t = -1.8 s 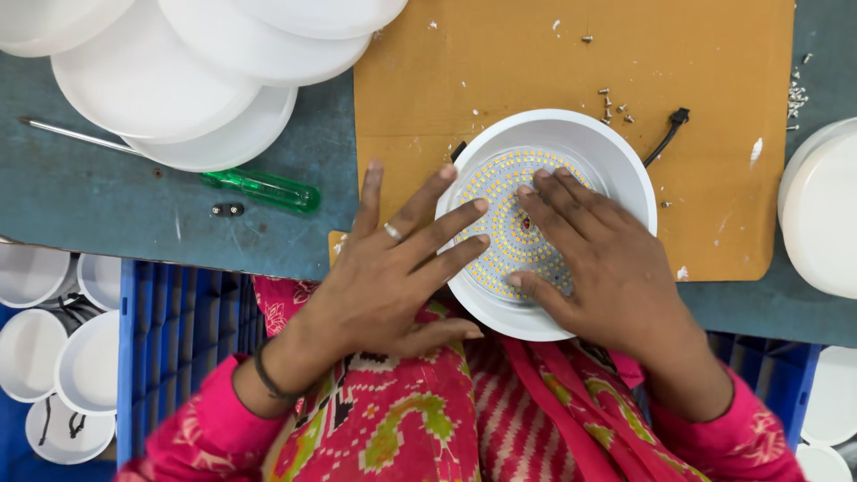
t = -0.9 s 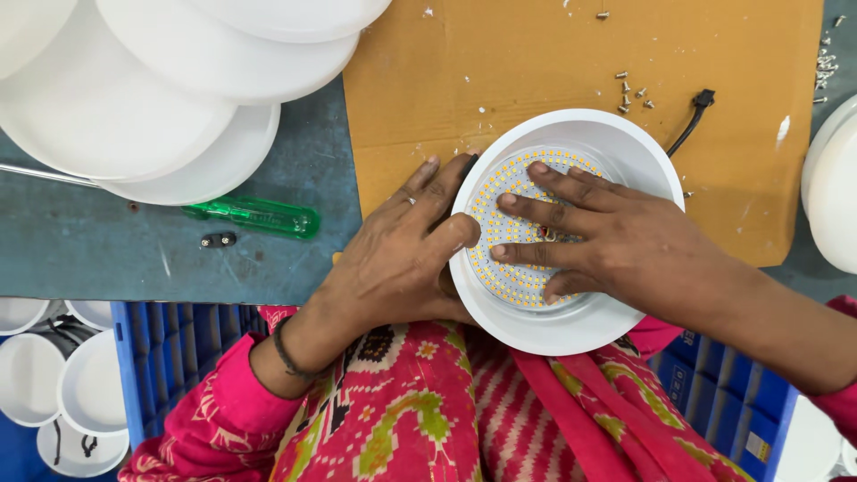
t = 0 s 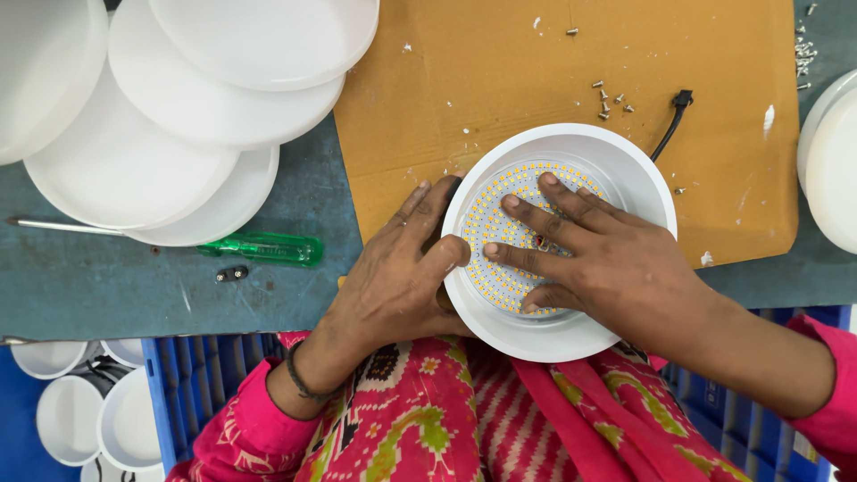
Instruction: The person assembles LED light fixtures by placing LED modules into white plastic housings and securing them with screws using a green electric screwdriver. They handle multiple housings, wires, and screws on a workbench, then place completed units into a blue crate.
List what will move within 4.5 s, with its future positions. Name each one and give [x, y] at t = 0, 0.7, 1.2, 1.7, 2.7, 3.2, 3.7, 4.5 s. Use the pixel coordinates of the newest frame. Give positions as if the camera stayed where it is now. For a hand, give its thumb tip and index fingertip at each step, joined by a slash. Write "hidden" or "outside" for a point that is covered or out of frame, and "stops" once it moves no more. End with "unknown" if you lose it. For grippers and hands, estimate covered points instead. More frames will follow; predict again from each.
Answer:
small metal screws: [608, 100] [608, 100] [608, 100] [608, 100] [605, 79] [604, 70] [567, 171] [546, 165]
left hand: [485, 321]/[459, 251] [484, 320]/[457, 250] [484, 317]/[458, 247] [490, 313]/[469, 245] [561, 116]/[599, 108] [604, 64]/[608, 56] [558, 180]/[570, 173] [534, 175]/[550, 167]
right hand: [533, 314]/[490, 253] [538, 316]/[487, 259] [535, 316]/[486, 257] [535, 311]/[504, 256] [758, 252]/[756, 245] unknown

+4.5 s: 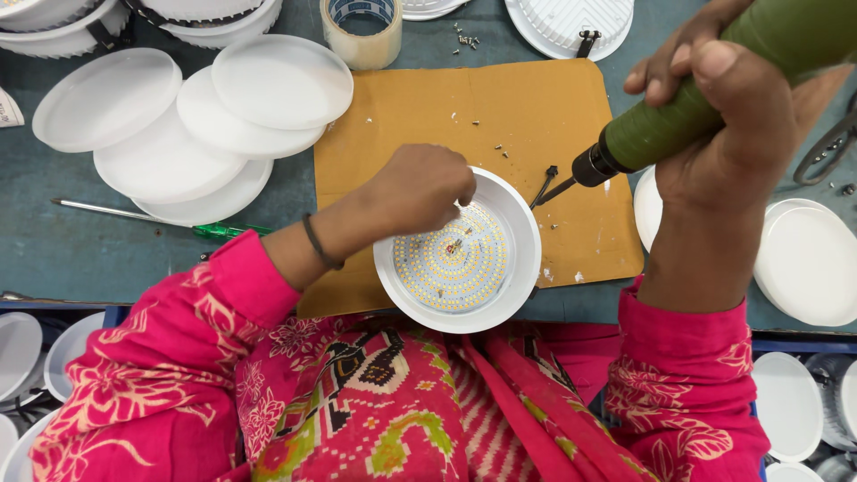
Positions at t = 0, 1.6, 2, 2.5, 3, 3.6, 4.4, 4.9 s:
green electric screwdriver: [730, 87] [647, 170] [703, 159] [723, 157] [710, 131] [713, 148] [704, 135] [709, 193]
left hand: [447, 210]/[459, 205] [520, 242]/[514, 229] [517, 243]/[506, 232] [496, 246]/[497, 238] [483, 283]/[489, 249] [479, 281]/[498, 230] [473, 280]/[499, 221] [439, 290]/[437, 285]
right hand: [720, 71]/[731, 32] [767, 143]/[693, 98] [856, 171]/[748, 108] outside/[733, 117] [798, 190]/[648, 112] [819, 206]/[650, 134] [782, 199]/[630, 128] outside/[719, 137]

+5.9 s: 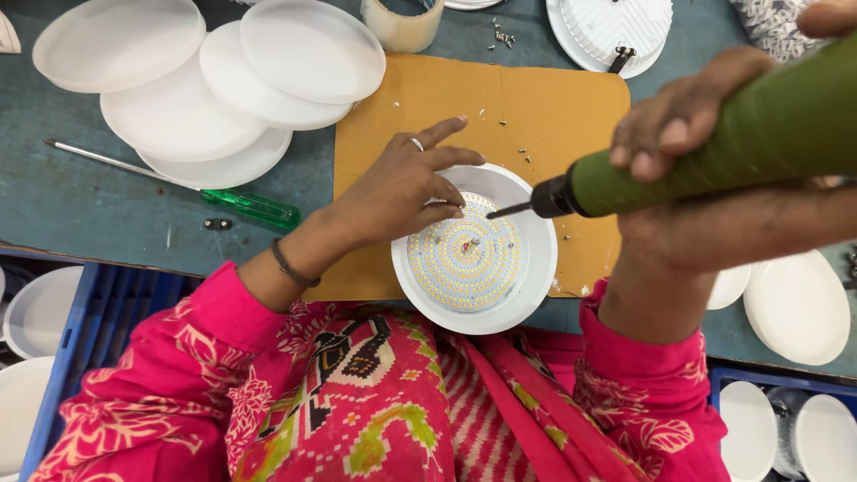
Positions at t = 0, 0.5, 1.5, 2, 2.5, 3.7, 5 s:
green electric screwdriver: [723, 145] [721, 125] [647, 50] [651, 65] [707, 159] [666, 211] [579, 176]
left hand: [459, 223]/[456, 212] [462, 229]/[461, 216] [449, 226]/[463, 207] [449, 222]/[467, 198] [460, 253]/[446, 253] [443, 271]/[435, 266] [429, 341]/[454, 214]
right hand: outside/[767, 74] outside/[755, 46] [718, 90]/[599, 29] [751, 103]/[621, 35] outside/[716, 122] outside/[721, 132] [704, 253]/[514, 146]

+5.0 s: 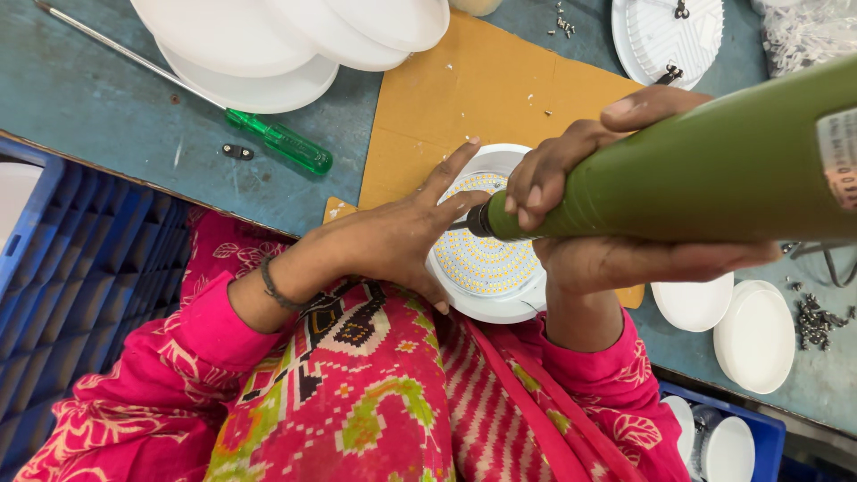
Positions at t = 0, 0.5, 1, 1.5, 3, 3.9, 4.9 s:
green electric screwdriver: [683, 177] [778, 254] [760, 310] [736, 367] [726, 364] [799, 295] [759, 246]
left hand: [442, 313]/[491, 191] [499, 220]/[490, 225] [522, 243]/[514, 229] [500, 311]/[502, 283] [464, 319]/[499, 250] [493, 302]/[519, 259] [506, 309]/[522, 264]
right hand: [802, 273]/[613, 133] outside/[808, 268] [822, 373]/[803, 321] [680, 434]/[760, 401] [843, 473]/[671, 353] outside outside/[785, 205]

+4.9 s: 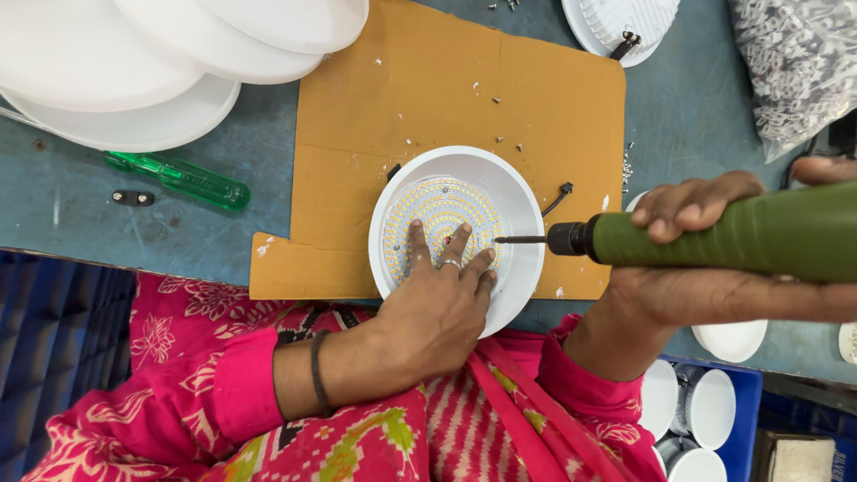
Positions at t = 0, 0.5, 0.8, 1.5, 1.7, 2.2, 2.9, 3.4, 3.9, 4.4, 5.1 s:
white round light housing with LED board: [457, 241] [456, 241] [461, 238] [465, 241] [467, 240] [478, 234] [481, 235] [486, 237] [487, 237] [475, 236] [460, 250]
green electric screwdriver: [723, 236] [752, 231] [750, 122] [689, 95] [678, 77] [641, 243] [601, 244] [597, 247] [596, 270] [673, 217] outside
translucent white diffuser cover: [281, 13] [281, 13] [281, 13] [281, 13] [281, 13] [281, 13] [281, 13] [281, 13] [281, 13] [281, 13] outside
left hand: [471, 320]/[484, 268] [471, 319]/[486, 265] [474, 315]/[486, 267] [477, 317]/[488, 266] [480, 316]/[487, 267] [486, 322]/[480, 290] [494, 323]/[482, 287] [495, 329]/[487, 294] [498, 334]/[489, 305] [485, 325]/[481, 297] [330, 71]/[312, 35]
right hand: outside/[748, 190] outside/[773, 191] outside/[756, 55] outside/[697, 32] [828, 149]/[668, 44] outside/[702, 192] [801, 315]/[640, 206] [732, 234]/[667, 249] [720, 250]/[656, 262] [766, 219]/[761, 178] [629, 162]/[677, 118]

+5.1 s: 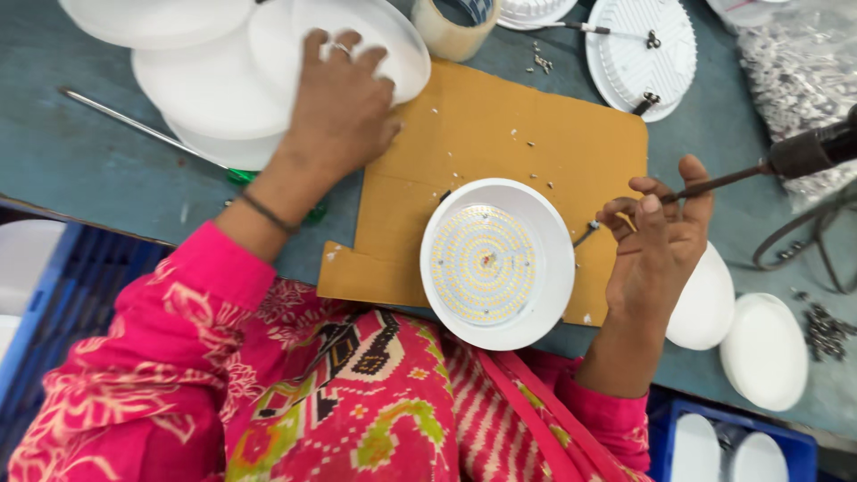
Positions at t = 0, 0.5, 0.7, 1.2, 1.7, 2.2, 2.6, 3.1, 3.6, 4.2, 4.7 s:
white round light housing with LED board: [497, 264] [497, 264] [497, 264] [490, 231] [534, 234] [490, 219] [476, 207] [474, 203] [472, 193] [456, 175] [506, 162]
green electric screwdriver: [823, 147] outside stops
translucent white diffuser cover: [364, 48] [585, 226] [760, 447] [576, 377] [516, 249] [514, 235] [498, 209] [493, 203] [488, 189] [466, 173] [511, 188]
left hand: [395, 118]/[385, 91] [494, 213]/[499, 178] [471, 186]/[448, 147] [459, 173]/[451, 134] [527, 229]/[544, 161] [482, 221]/[465, 144] [453, 178]/[445, 118] [457, 179]/[439, 117] [450, 156]/[441, 112] [437, 141]/[420, 116] [468, 153]/[461, 71]
right hand: [649, 199]/[693, 165] [575, 260]/[604, 234] [765, 412]/[786, 393] [607, 387]/[619, 357] [534, 270]/[559, 245] [524, 247]/[560, 228] [510, 232]/[543, 206] [510, 229]/[538, 199] [509, 208]/[534, 172] [466, 211]/[491, 152] [514, 193]/[573, 108]

